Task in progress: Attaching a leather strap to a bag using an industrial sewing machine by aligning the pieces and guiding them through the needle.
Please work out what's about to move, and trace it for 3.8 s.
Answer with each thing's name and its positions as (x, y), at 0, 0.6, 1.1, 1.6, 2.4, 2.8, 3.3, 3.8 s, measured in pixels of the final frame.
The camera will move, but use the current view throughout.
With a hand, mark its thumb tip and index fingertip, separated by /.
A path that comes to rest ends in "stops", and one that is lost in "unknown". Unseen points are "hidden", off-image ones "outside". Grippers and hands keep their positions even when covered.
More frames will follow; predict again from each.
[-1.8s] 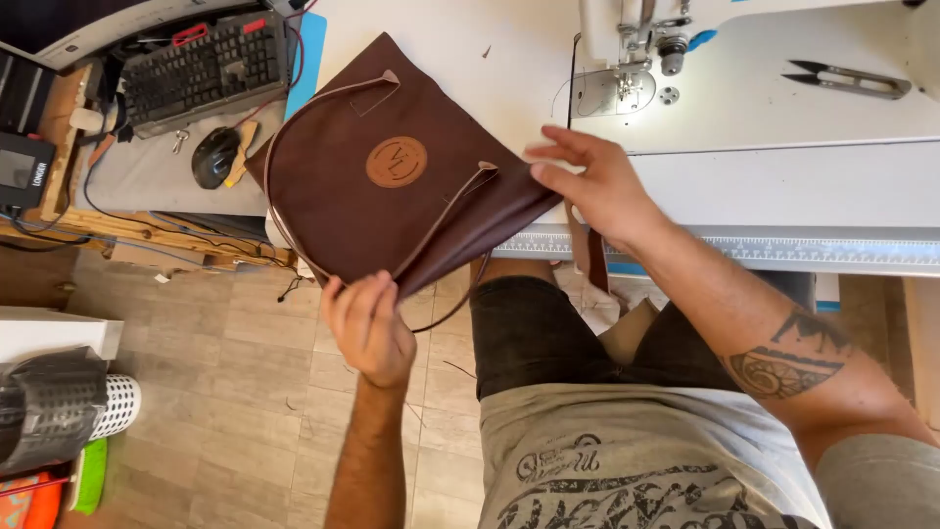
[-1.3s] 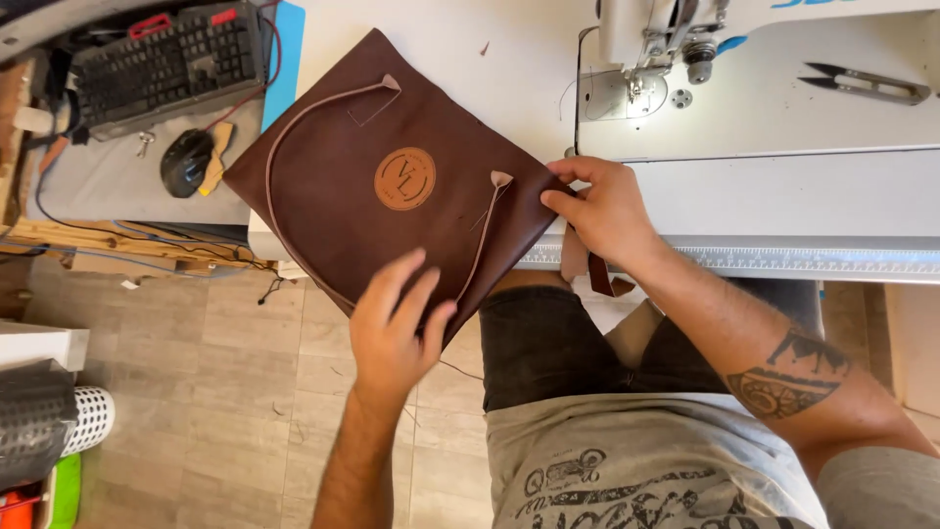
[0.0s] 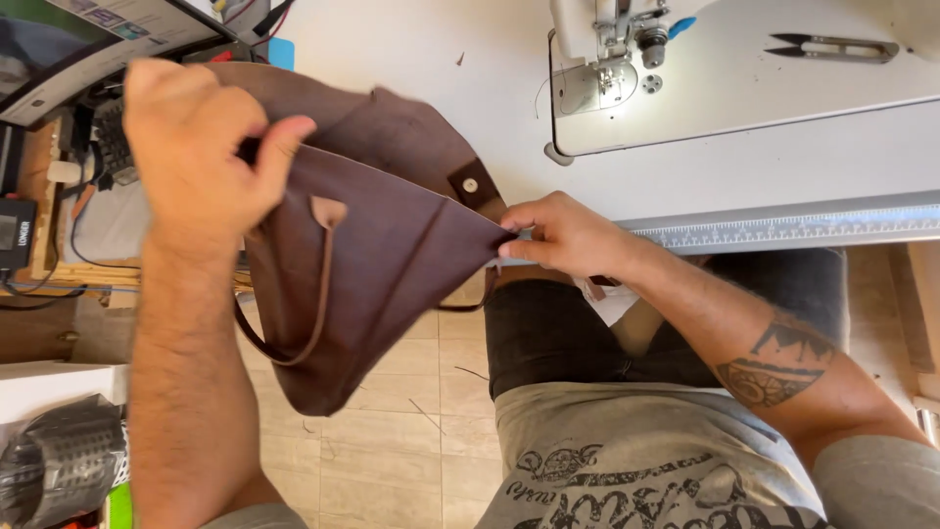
brown leather tote bag: (367, 242) (310, 275) (434, 227) (465, 172) (452, 118) (437, 117) (445, 146) (445, 146)
long flat leather strap: (590, 288) (590, 288) hidden hidden hidden hidden (742, 341) (771, 304)
left hand: (310, 111)/(243, 147) outside/(194, 21) (472, 42)/(442, 45) outside (606, 204)/(617, 178) (586, 197)/(580, 179) (710, 349)/(718, 316) (651, 307)/(666, 297)
right hand: (501, 249)/(501, 248) (493, 257)/(511, 276) (575, 259)/(587, 285) (560, 240)/(558, 251) (565, 230)/(554, 221) (669, 278)/(660, 247) (796, 347)/(771, 304) (913, 343)/(891, 314)

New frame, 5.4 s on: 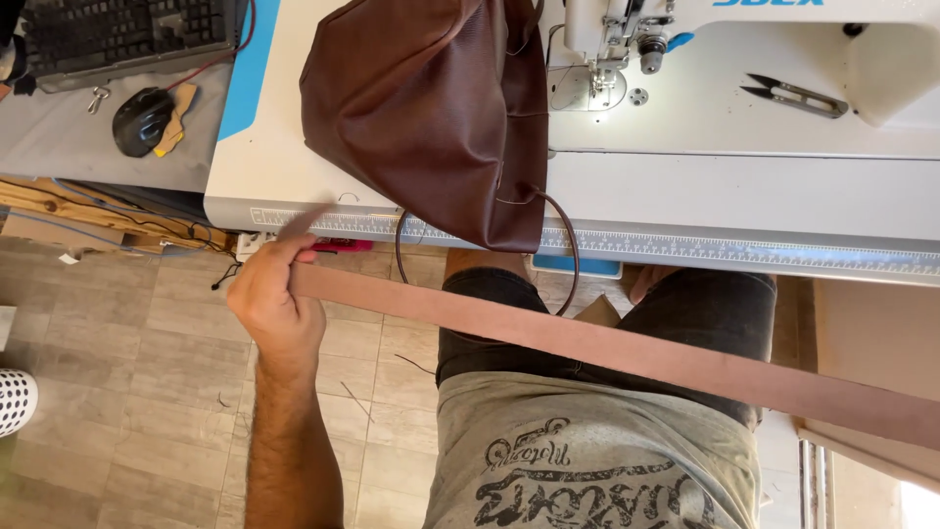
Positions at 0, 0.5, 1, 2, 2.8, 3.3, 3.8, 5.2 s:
brown leather tote bag: (429, 118) (429, 118) (429, 118) (429, 118) (429, 118) (429, 118) (430, 96) (434, 47)
long flat leather strap: (617, 350) (691, 372) (708, 386) (638, 322) (605, 412) (655, 307) (671, 248) (580, 215)
left hand: (300, 239)/(321, 240) (518, 403)/(564, 398) (533, 463)/(619, 431) (657, 349)/(648, 355) (588, 324)/(593, 284) (577, 181)/(600, 166) (553, 87)/(553, 74) (554, 182)/(542, 115)

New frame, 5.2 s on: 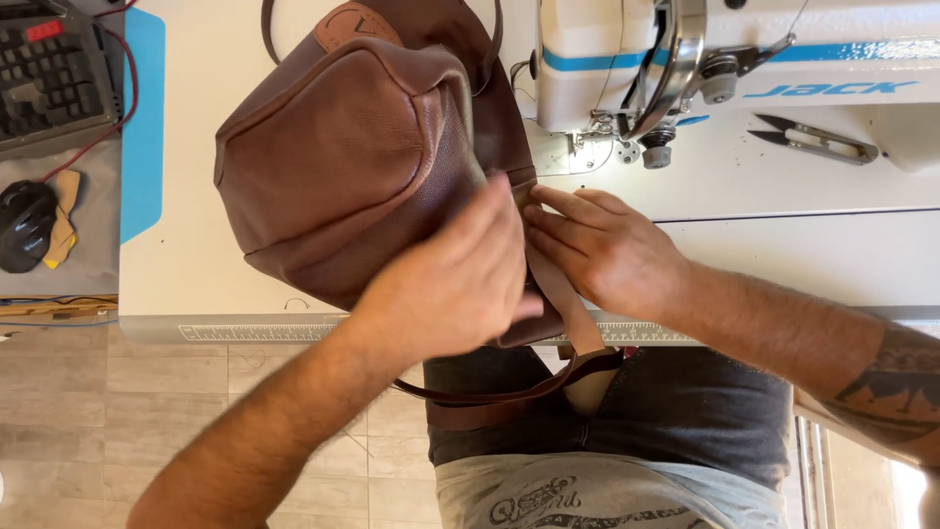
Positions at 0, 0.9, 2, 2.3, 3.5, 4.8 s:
brown leather tote bag: (367, 169) (363, 170) (377, 145) (381, 138) (392, 134) (376, 151)
long flat leather strap: (585, 335) (570, 316) (590, 289) (594, 279) (600, 279) (600, 283)
left hand: (549, 303)/(522, 222) (484, 176)/(506, 141) (537, 124)/(547, 103) (527, 104)/(550, 99) (557, 116)/(559, 120) (542, 147)/(545, 133)
right hand: (547, 247)/(528, 228) (543, 239)/(525, 223) (564, 205)/(547, 189) (566, 199)/(551, 183) (577, 188)/(575, 182) (573, 192)/(565, 181)

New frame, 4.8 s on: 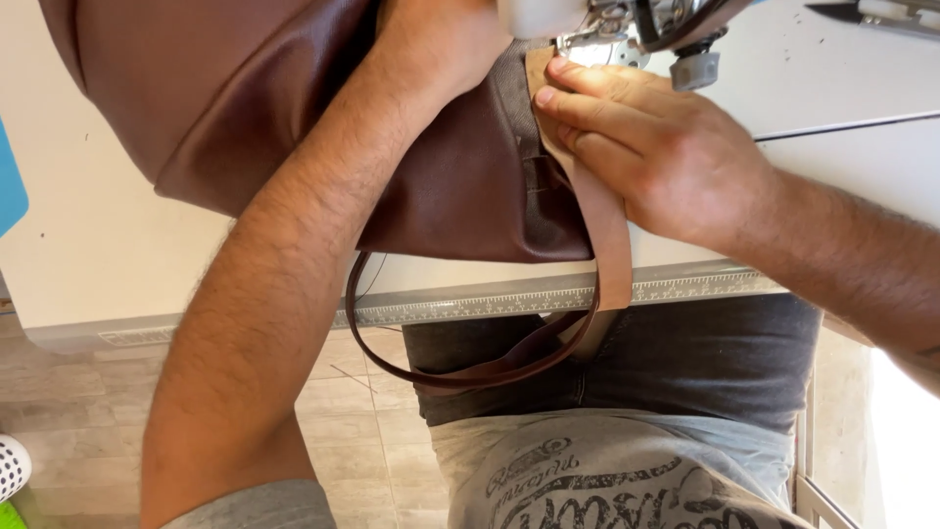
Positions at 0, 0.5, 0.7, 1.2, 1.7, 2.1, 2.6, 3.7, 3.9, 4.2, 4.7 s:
brown leather tote bag: (286, 103) (290, 113) (291, 112) (295, 109) (294, 111) (281, 108) (292, 98) (330, 169) (332, 153) (288, 113) (278, 120)
long flat leather strap: (611, 264) (612, 270) (610, 267) (611, 265) (609, 269) (607, 269) (615, 275) (710, 348) (680, 351) (569, 310) (600, 330)
left hand: (521, 67)/(524, 46) (502, 54)/(508, 48) unknown
right hand: (569, 142)/(557, 124) (569, 134)/(585, 144) (572, 133)/(594, 153) (580, 143)/(579, 147) (566, 143)/(562, 138) (569, 145)/(570, 148) (579, 166)/(569, 143) (752, 258)/(674, 224) (713, 315)/(645, 214) (581, 294)/(587, 222) (565, 340)/(603, 206)

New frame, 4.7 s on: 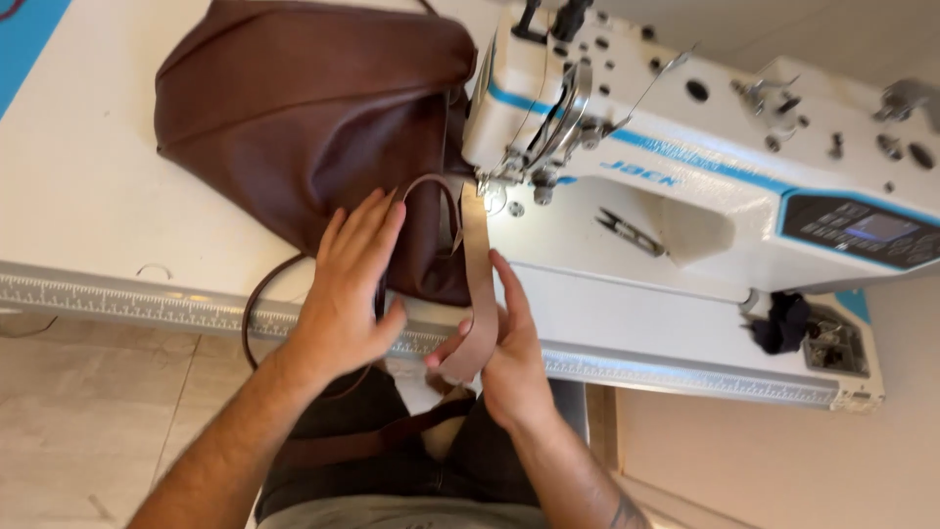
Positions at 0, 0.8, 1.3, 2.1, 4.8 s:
brown leather tote bag: (323, 140) (353, 111) (341, 143) (336, 152) (327, 143)
long flat leather strap: (479, 331) (506, 336) (491, 323) (489, 304) (478, 305)
left hand: (402, 303)/(403, 205) (451, 252)/(452, 206) (433, 293)/(437, 285) (461, 235)/(460, 224) (431, 231)/(474, 208)
right hand: (459, 319)/(492, 259) (502, 307)/(520, 248) (468, 328)/(487, 263) (496, 263)/(480, 239) unknown

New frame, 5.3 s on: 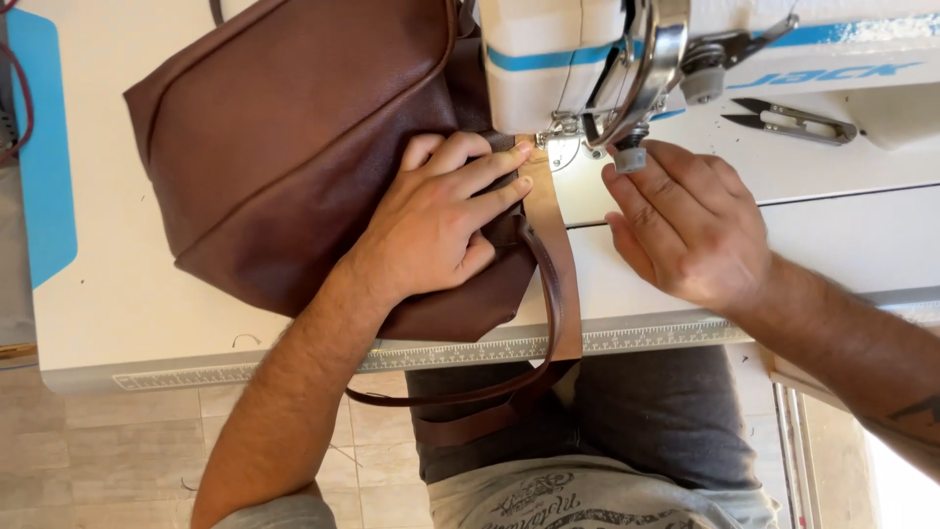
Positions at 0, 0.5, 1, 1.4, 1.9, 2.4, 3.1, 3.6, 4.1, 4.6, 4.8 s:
brown leather tote bag: (323, 162) (317, 165) (322, 161) (321, 155) (321, 159) (324, 157) (343, 164) (350, 183) (347, 176) (328, 179) (322, 185)
long flat leather strap: (564, 301) (563, 294) (565, 295) (567, 292) (566, 292) (568, 294) (574, 289) (608, 294) (580, 294) stops
left hand: (484, 238)/(527, 183) (483, 235)/(527, 181) (485, 233)/(527, 177) (487, 235)/(527, 181) (486, 238)/(529, 187) (486, 236)/(529, 184) (533, 320)/(531, 289) (557, 333)/(561, 299) (546, 310)/(543, 322) (523, 327)/(542, 212) (521, 325)/(538, 218)
right hand: (612, 206)/(612, 178) (598, 215)/(614, 173) (599, 210)/(614, 167) (601, 207)/(614, 165) (600, 211)/(615, 174) (589, 222)/(593, 194) (568, 240)/(563, 229) (593, 249)/(581, 228) (581, 249)/(569, 236) (571, 245)/(556, 230) (571, 247)/(555, 230)

